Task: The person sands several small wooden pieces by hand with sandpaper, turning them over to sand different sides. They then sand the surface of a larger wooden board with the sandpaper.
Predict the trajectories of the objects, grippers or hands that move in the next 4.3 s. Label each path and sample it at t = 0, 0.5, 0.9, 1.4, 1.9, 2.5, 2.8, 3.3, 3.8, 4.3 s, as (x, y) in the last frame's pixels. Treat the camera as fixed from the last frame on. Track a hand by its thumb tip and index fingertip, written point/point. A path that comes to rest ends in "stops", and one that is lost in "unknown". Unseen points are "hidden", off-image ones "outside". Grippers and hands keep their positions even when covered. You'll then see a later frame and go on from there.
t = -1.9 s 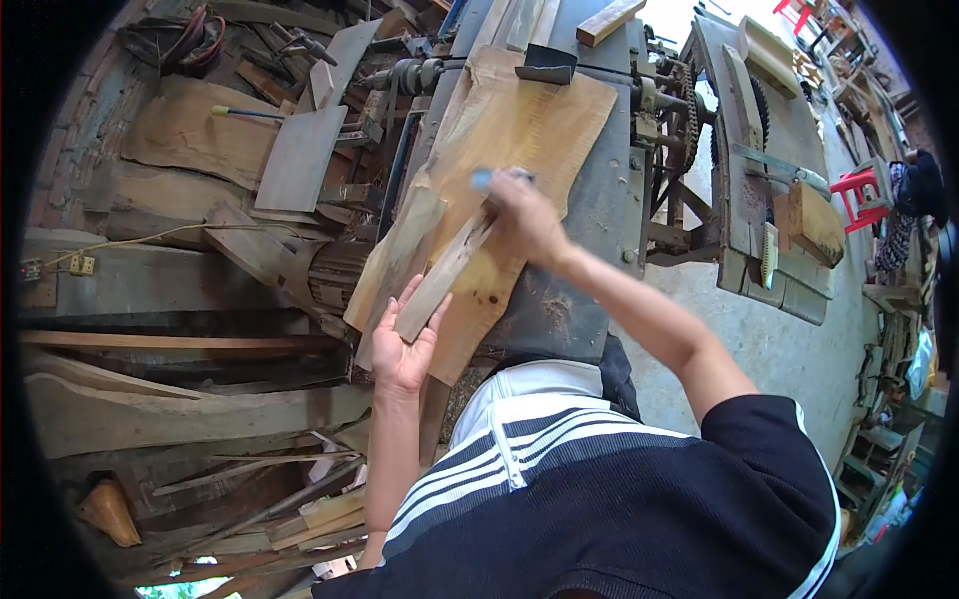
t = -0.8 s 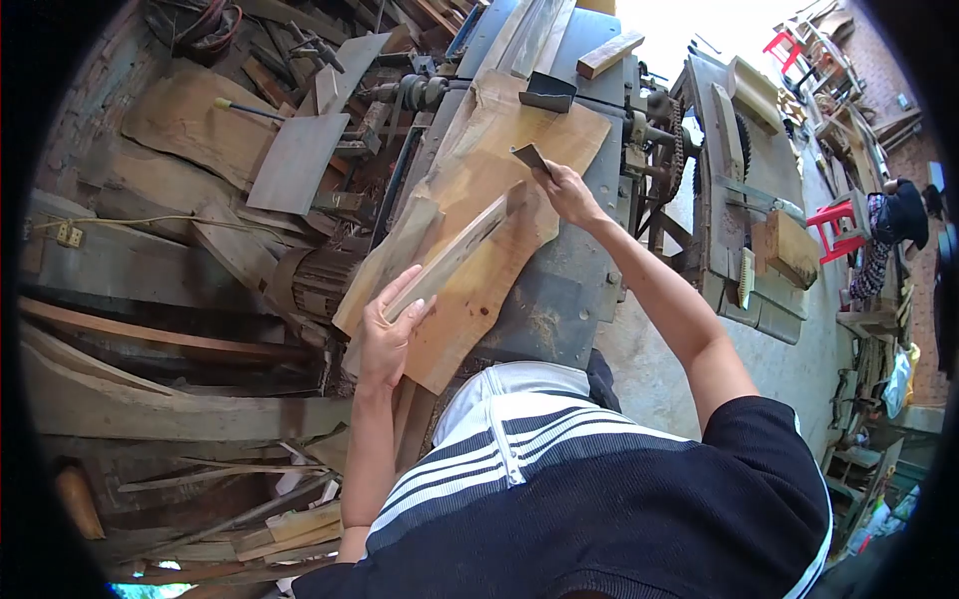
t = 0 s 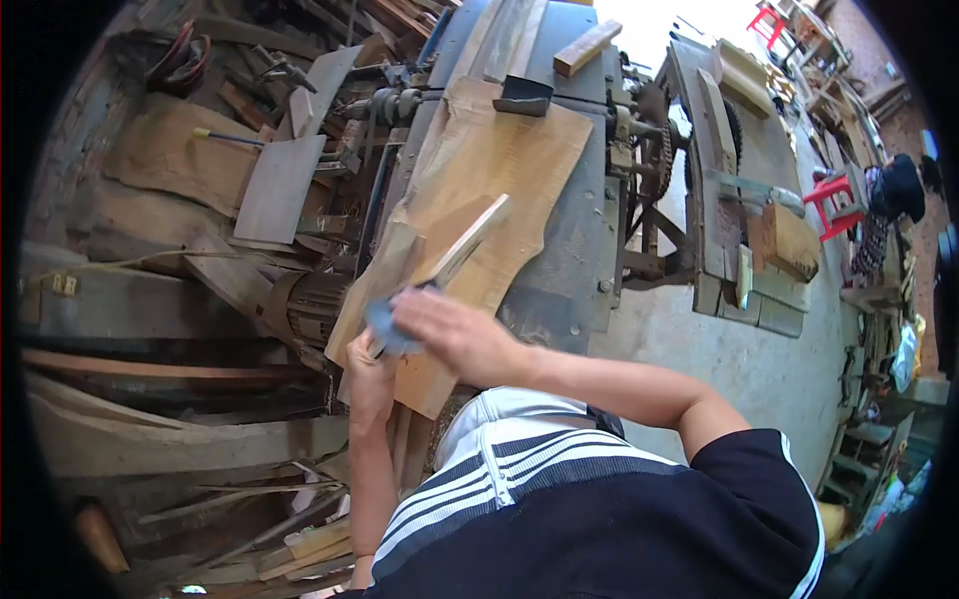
blue-grey sandpaper sheet: (394, 320) (410, 312) (412, 295) (518, 187) (475, 209) (449, 256) (472, 236) (489, 195) (477, 223) (451, 265)
left hand: (407, 336)/(405, 310) (417, 337)/(415, 311) (413, 333)/(414, 308) (376, 327)/(398, 315) (413, 332)/(408, 303) (403, 326)/(408, 298) (406, 324)/(405, 294) (399, 327)/(400, 296) (396, 323)/(396, 294) (370, 318)/(396, 296)
right hand: (435, 321)/(409, 295) (450, 318)/(419, 291) (458, 300)/(435, 277) (520, 195)/(515, 185) (492, 233)/(477, 208) (483, 261)/(466, 233) (488, 248)/(482, 224) (494, 227)/(493, 204) (496, 236)/(490, 216) (479, 280)/(461, 253)

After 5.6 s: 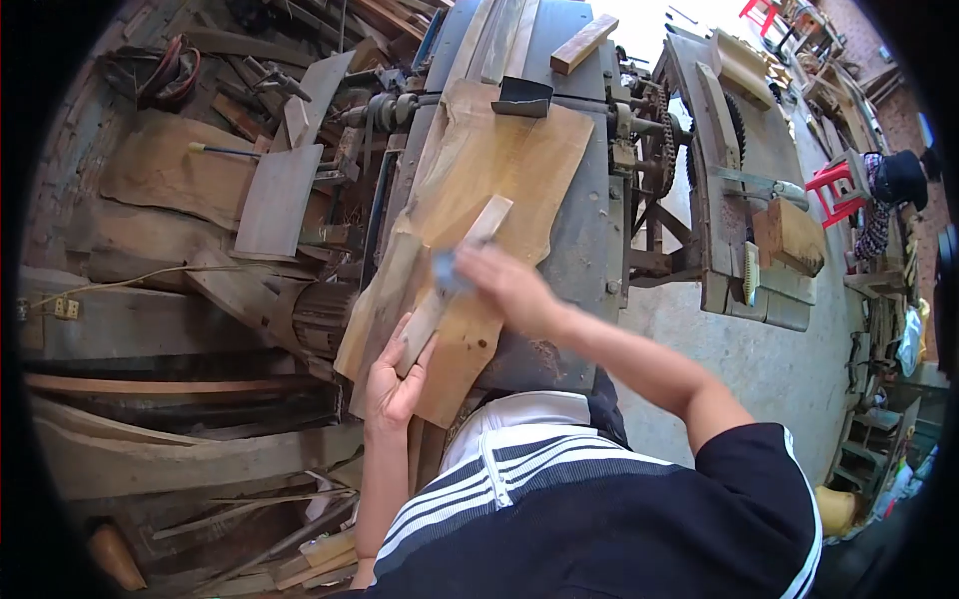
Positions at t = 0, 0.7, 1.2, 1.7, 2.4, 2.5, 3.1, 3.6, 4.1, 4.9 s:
narrow wooden strip: (448, 285) (436, 276) (434, 269) (417, 265) (453, 278) (454, 287) (459, 294) (471, 281) (467, 289) (475, 294)
blue-grey sandpaper sheet: (450, 270) (481, 190) (478, 182) (422, 226) (422, 278) (504, 198) (515, 184) (519, 203) (490, 250) (482, 254)
left hand: (398, 334)/(408, 312) (411, 338)/(396, 299) (403, 332)/(386, 288) (391, 327)/(383, 296) (422, 334)/(417, 307) (424, 336)/(421, 306) (397, 342)/(407, 320) (412, 336)/(418, 315) (417, 338)/(420, 316) (463, 353)/(441, 316)
right hand: (480, 285)/(461, 258) (496, 208)/(486, 193) (481, 209)/(467, 189) (450, 251)/(426, 230) (468, 297)/(435, 274) (510, 232)/(489, 202) (527, 209)/(519, 188) (516, 239)/(511, 216) (513, 259)/(507, 242) (504, 272)/(487, 244)

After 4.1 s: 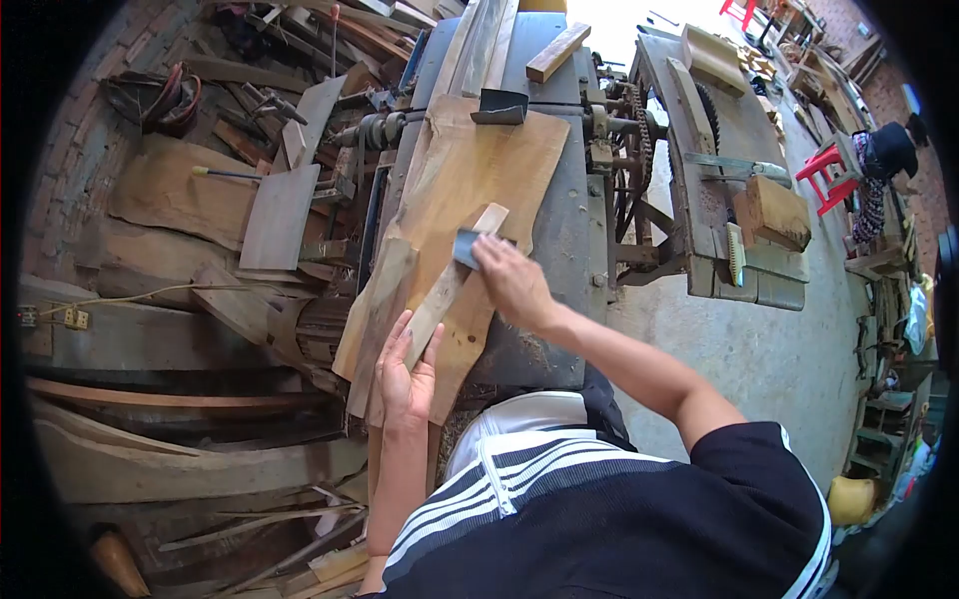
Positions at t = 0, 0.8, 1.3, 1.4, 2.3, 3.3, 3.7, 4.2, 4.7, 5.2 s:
narrow wooden strip: (451, 283) (456, 285) (460, 279) (455, 287) (456, 286) (438, 279) (424, 290) (429, 264) (437, 281) (430, 283)
blue-grey sandpaper sheet: (472, 247) (464, 250) (489, 202) (483, 224) (490, 233) (463, 209) (436, 217) (388, 311) (479, 206) (441, 258)
left hand: (404, 330)/(408, 311) (447, 341)/(426, 308) (445, 343)/(426, 308) (443, 342)/(425, 306) (441, 343)/(425, 310) (406, 325)/(422, 322) (358, 320)/(410, 323) (338, 320)/(408, 321) (391, 337)/(400, 327) (367, 324)/(391, 310)
right hand: (494, 254)/(488, 239) (486, 266)/(468, 240) (497, 226)/(495, 209) (496, 240)/(489, 219) (505, 255)/(499, 229) (478, 238)/(463, 211) (457, 248)/(436, 225) (431, 305)/(402, 285) (482, 217)/(477, 200) (467, 278)/(449, 249)

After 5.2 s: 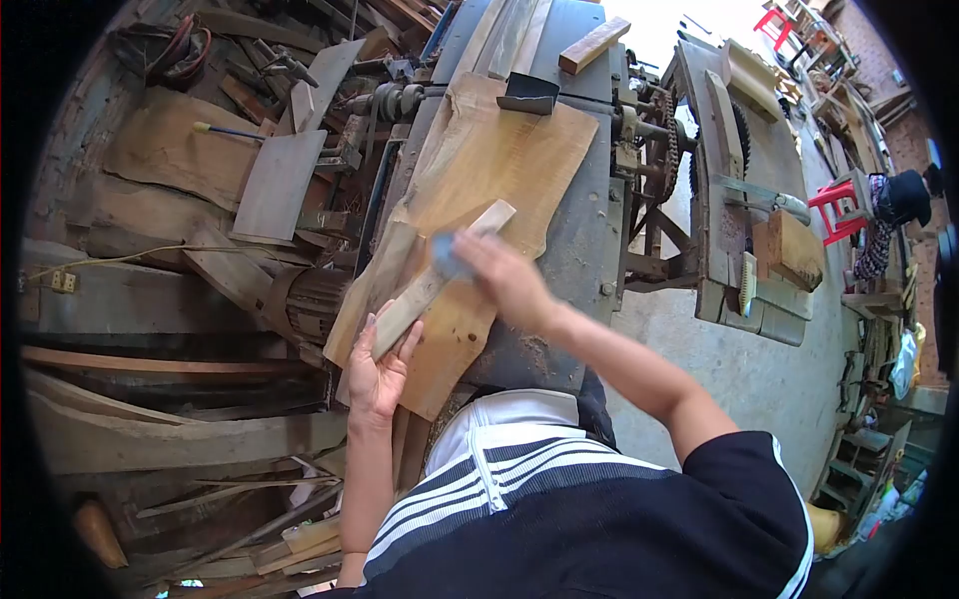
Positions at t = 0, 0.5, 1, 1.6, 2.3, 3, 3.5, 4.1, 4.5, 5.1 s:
narrow wooden strip: (436, 279) (441, 281) (434, 290) (450, 290) (439, 277) (438, 281) (438, 291) (451, 283) (455, 281) (458, 287)
blue-grey sandpaper sheet: (451, 253) (500, 197) (500, 198) (505, 207) (468, 208) (477, 204) (498, 206) (471, 241) (475, 235) (502, 205)
left hand: (366, 316)/(392, 303) (372, 324)/(394, 308) (395, 331)/(383, 298) (400, 336)/(411, 316) (414, 333)/(410, 302) (415, 335)/(410, 307) (384, 330)/(400, 312) (402, 330)/(410, 303) (411, 339)/(414, 310) (413, 345)/(416, 318)
right hand: (477, 277)/(461, 244) (507, 209)/(504, 194) (511, 213)/(508, 193) (510, 241)/(500, 212) (489, 242)/(469, 208) (494, 239)/(475, 209) (515, 231)/(502, 202) (491, 270)/(478, 237) (496, 259)/(483, 228) (512, 238)/(506, 210)

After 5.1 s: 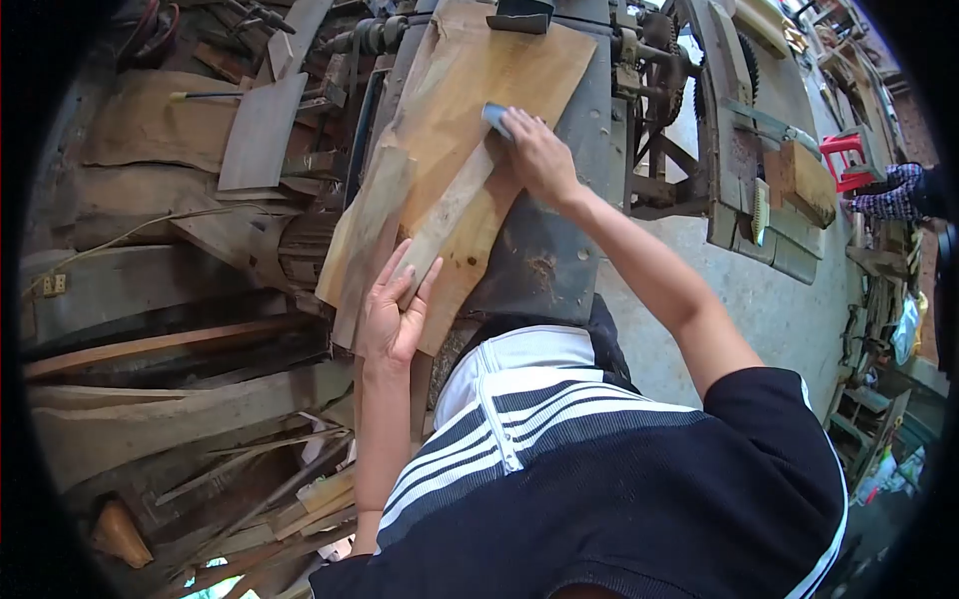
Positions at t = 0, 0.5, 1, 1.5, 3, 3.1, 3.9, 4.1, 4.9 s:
blue-grey sandpaper sheet: (498, 120) (473, 154) (441, 222) (427, 248) (480, 151) (474, 158) (499, 117) (494, 135) (493, 134)
left hand: (408, 271)/(410, 243) (407, 271)/(411, 241) (385, 254)/(404, 231) (364, 263)/(393, 234) (392, 256)/(401, 228) (395, 258)/(402, 228) unknown
right hand: (510, 154)/(502, 124) (499, 181)/(481, 144) (482, 234)/(454, 195) (468, 255)/(430, 225) (503, 166)/(492, 135) (502, 171)/(488, 138) (512, 146)/(506, 117) (507, 165)/(501, 131) (508, 152)/(506, 127)

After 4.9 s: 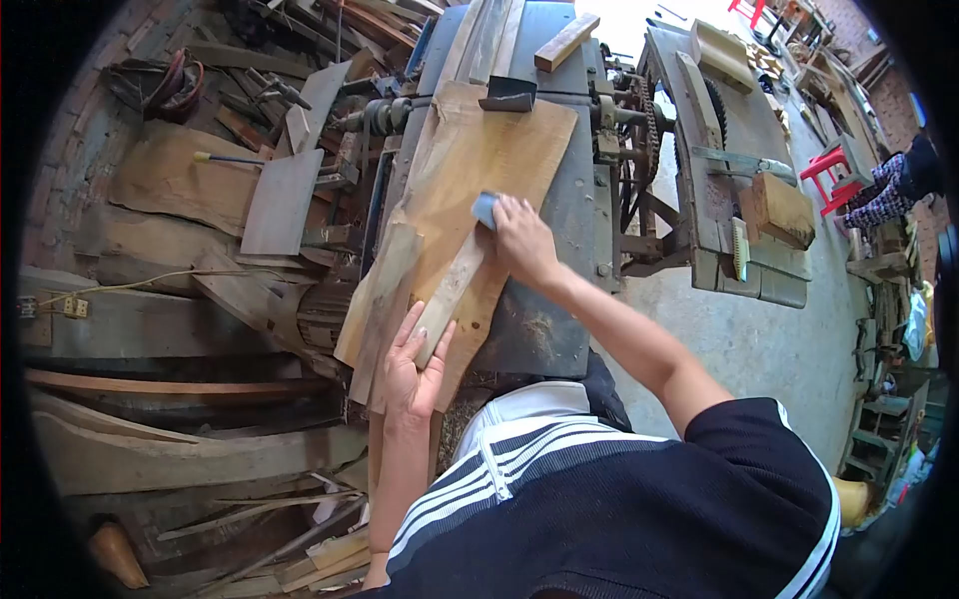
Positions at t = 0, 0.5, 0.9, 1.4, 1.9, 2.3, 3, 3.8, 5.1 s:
narrow wooden strip: (457, 280) (458, 282) (459, 282) (459, 285) (463, 283) (467, 278) (465, 281) hidden (387, 235)
blue-grey sandpaper sheet: (489, 210) (486, 214) (485, 200) (479, 211) (487, 198) (495, 194) (495, 199) (483, 223) (567, 171)
right hand: (502, 225)/(500, 202) (501, 236)/(498, 214) (497, 222)/(496, 202) (493, 215)/(493, 198) (500, 219)/(498, 199) (506, 217)/(505, 194) (505, 221)/(503, 198) (501, 236)/(498, 213) (564, 173)/(561, 186)

